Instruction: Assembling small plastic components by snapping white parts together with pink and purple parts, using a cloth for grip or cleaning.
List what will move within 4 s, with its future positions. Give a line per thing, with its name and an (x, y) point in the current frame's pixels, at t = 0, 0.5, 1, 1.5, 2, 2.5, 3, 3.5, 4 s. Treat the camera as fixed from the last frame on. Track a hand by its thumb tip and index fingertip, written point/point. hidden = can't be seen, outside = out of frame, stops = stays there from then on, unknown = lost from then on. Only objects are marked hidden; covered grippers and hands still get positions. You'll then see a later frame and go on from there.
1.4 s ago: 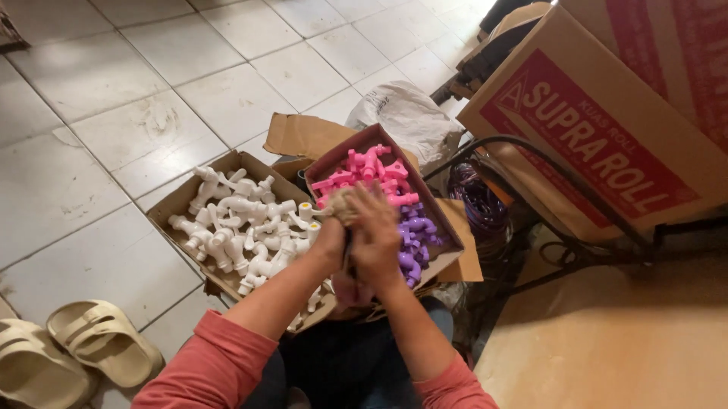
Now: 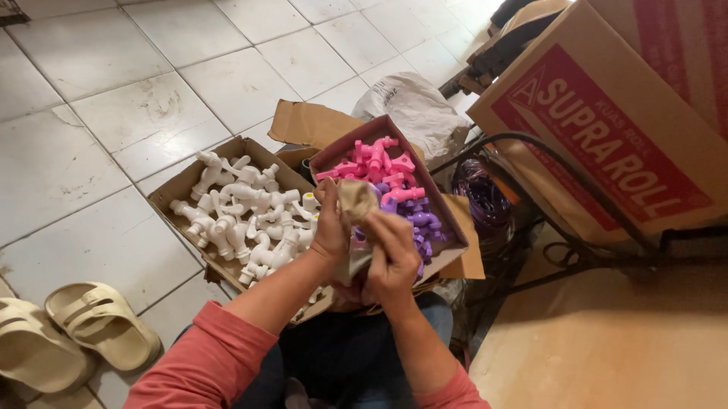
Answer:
beige and pink cloth: (356, 227) (379, 249) (434, 309) (406, 265) (410, 257) (388, 251) (368, 231) (361, 263) (371, 242)
purple plastic faucet: hidden hidden hidden (398, 223) (376, 198) (350, 181) (380, 190) (383, 204) (366, 192)
left hand: (328, 179)/(342, 180) (343, 179)/(349, 183) (374, 226)/(364, 221) (386, 223)/(392, 208) (372, 213)/(379, 190) (354, 201)/(331, 163) (366, 231)/(358, 172) (360, 232)/(378, 195) (356, 185)/(372, 189)
right hand: (374, 229)/(365, 214) (401, 236)/(405, 219) (473, 287)/(477, 276) (422, 236)/(446, 213) (432, 249)/(465, 227) (399, 237)/(416, 224) (379, 229)/(376, 210) (373, 228)/(402, 205) (379, 241)/(399, 206)

